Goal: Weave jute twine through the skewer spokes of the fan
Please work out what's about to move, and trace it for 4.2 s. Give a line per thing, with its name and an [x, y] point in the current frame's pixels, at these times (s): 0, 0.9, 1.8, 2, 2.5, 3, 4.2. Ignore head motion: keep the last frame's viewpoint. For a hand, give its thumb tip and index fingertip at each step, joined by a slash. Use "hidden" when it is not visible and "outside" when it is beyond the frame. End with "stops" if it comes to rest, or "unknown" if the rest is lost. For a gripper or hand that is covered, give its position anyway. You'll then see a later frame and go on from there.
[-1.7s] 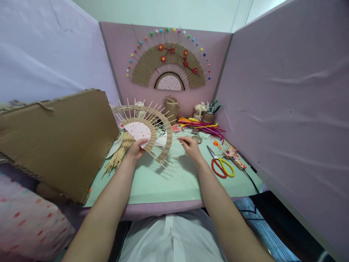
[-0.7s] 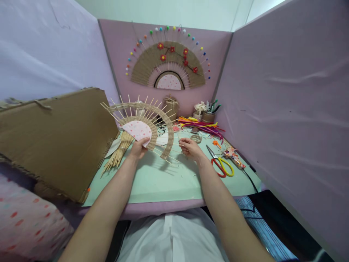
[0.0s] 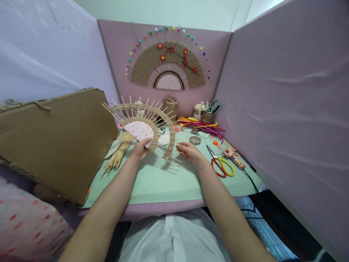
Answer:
half-woven skewer fan with pink centre: [149, 130] [150, 123] [159, 128] [162, 130] [164, 131] [162, 131] [152, 128]
left hand: [151, 139]/[151, 133] [157, 134]/[153, 128] [164, 138]/[162, 133] [166, 139]/[164, 134] [176, 144]/[180, 140] [180, 142]/[183, 139] [173, 140]/[178, 137]
right hand: [176, 146]/[178, 147] [185, 147]/[183, 149] [188, 149]/[188, 149] [188, 149]/[186, 145] [189, 146]/[187, 142] [188, 146]/[187, 142] [181, 149]/[182, 152]

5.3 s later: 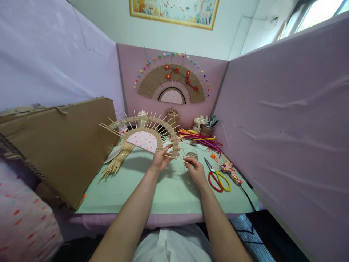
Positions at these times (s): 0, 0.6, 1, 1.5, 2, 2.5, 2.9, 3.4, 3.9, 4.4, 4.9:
half-woven skewer fan with pink centre: [148, 134] [146, 133] [148, 136] [154, 138] [155, 138] [151, 137] [157, 137] [167, 140] [164, 139] [160, 138] [155, 138]
length of jute twine: [191, 156] [191, 157] [191, 157] [190, 157] [191, 157] [191, 158] [192, 160] [194, 162] [194, 161] [192, 159] [183, 154]
left hand: [169, 148]/[173, 145] [172, 148]/[174, 144] [171, 147]/[175, 144] [174, 152]/[179, 148] [175, 156]/[179, 149] [172, 154]/[176, 147] [175, 157]/[180, 151] [179, 163]/[185, 157] [175, 160]/[181, 155] [167, 164]/[174, 158] [164, 163]/[172, 156]
right hand: [186, 162]/[184, 160] [184, 164]/[182, 163] [182, 166]/[178, 163] [187, 161]/[186, 162] [189, 160]/[188, 161] [194, 160]/[193, 161] [194, 159]/[194, 159] [193, 159]/[193, 162] [195, 160]/[195, 160] [193, 160]/[193, 160] [178, 153]/[179, 156]

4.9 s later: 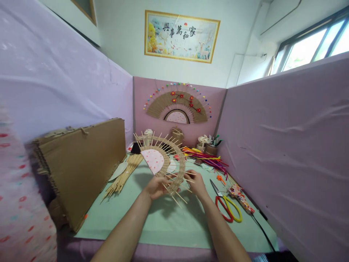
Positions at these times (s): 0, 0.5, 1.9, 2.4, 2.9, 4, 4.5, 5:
half-woven skewer fan with pink centre: [162, 157] [162, 159] [134, 173] [140, 165] [136, 169] [151, 183] stops
length of jute twine: [189, 175] [184, 174] hidden [199, 186] [198, 168] [196, 179] [185, 179] [186, 179]
left hand: [169, 184]/[177, 177] [166, 181]/[172, 170] [127, 227]/[143, 187] [135, 213]/[148, 179] [132, 219]/[144, 184] [137, 198]/[137, 198] [188, 177]/[186, 178] [163, 161]/[164, 164]
right hand: [183, 173]/[184, 177] [177, 173]/[174, 174] unknown

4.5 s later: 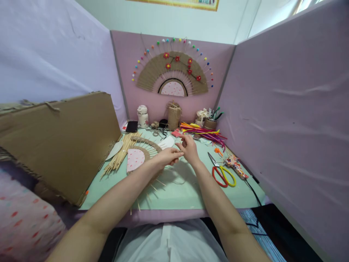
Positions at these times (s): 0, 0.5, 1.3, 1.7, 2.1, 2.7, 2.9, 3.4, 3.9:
length of jute twine: [182, 154] [183, 153] [171, 150] [169, 152] [170, 153] [172, 157] [176, 162] [184, 167] [182, 163]
left hand: [185, 152]/[183, 153] [157, 137]/[159, 140] [158, 142]/[160, 146] [158, 142]/[161, 147] [166, 139]/[167, 142] [168, 143]/[170, 147] [163, 141]/[166, 144] [173, 155]/[173, 155] [178, 145]/[176, 148]
right hand: [178, 143]/[179, 137] [180, 150]/[178, 145] [217, 125]/[218, 123] [202, 128]/[204, 127] [177, 147]/[178, 149] [178, 147]/[176, 149] [179, 150]/[177, 153] [188, 142]/[185, 145] [189, 141]/[188, 142]

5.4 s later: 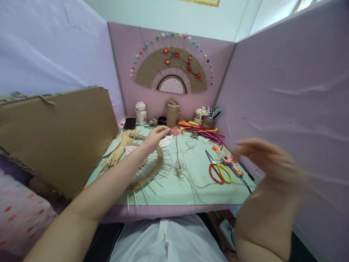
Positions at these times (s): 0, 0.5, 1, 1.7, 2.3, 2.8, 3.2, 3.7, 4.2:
length of jute twine: [179, 167] [181, 167] [180, 167] [181, 166] [186, 149] [186, 149] [187, 148] [188, 145] [183, 152]
left hand: [171, 129]/[170, 132] [189, 134]/[190, 137] [189, 142]/[186, 143] [114, 122]/[117, 122] [120, 177]/[117, 177] [176, 159]/[169, 161] [190, 149]/[184, 150] [149, 127]/[146, 130] [123, 129]/[122, 129]
right hand: [264, 142]/[255, 140] [178, 145]/[177, 139] [184, 128]/[181, 130] [224, 112]/[226, 117] [213, 120]/[214, 123] [195, 139]/[189, 137] [191, 140]/[190, 145] [226, 116]/[229, 119] [230, 117]/[226, 120]

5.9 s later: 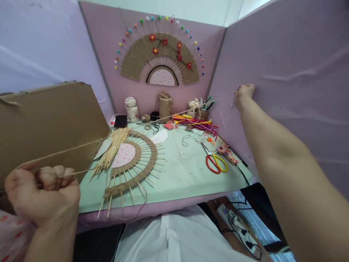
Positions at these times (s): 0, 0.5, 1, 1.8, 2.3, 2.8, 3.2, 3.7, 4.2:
half-woven skewer fan with pink centre: [135, 157] [135, 157] [135, 157] [135, 157] [135, 157] [135, 157] [134, 158] [140, 158] [142, 117]
length of jute twine: hidden hidden [189, 148] [183, 165] [210, 137] [175, 189] [175, 189] [175, 189] [170, 160]

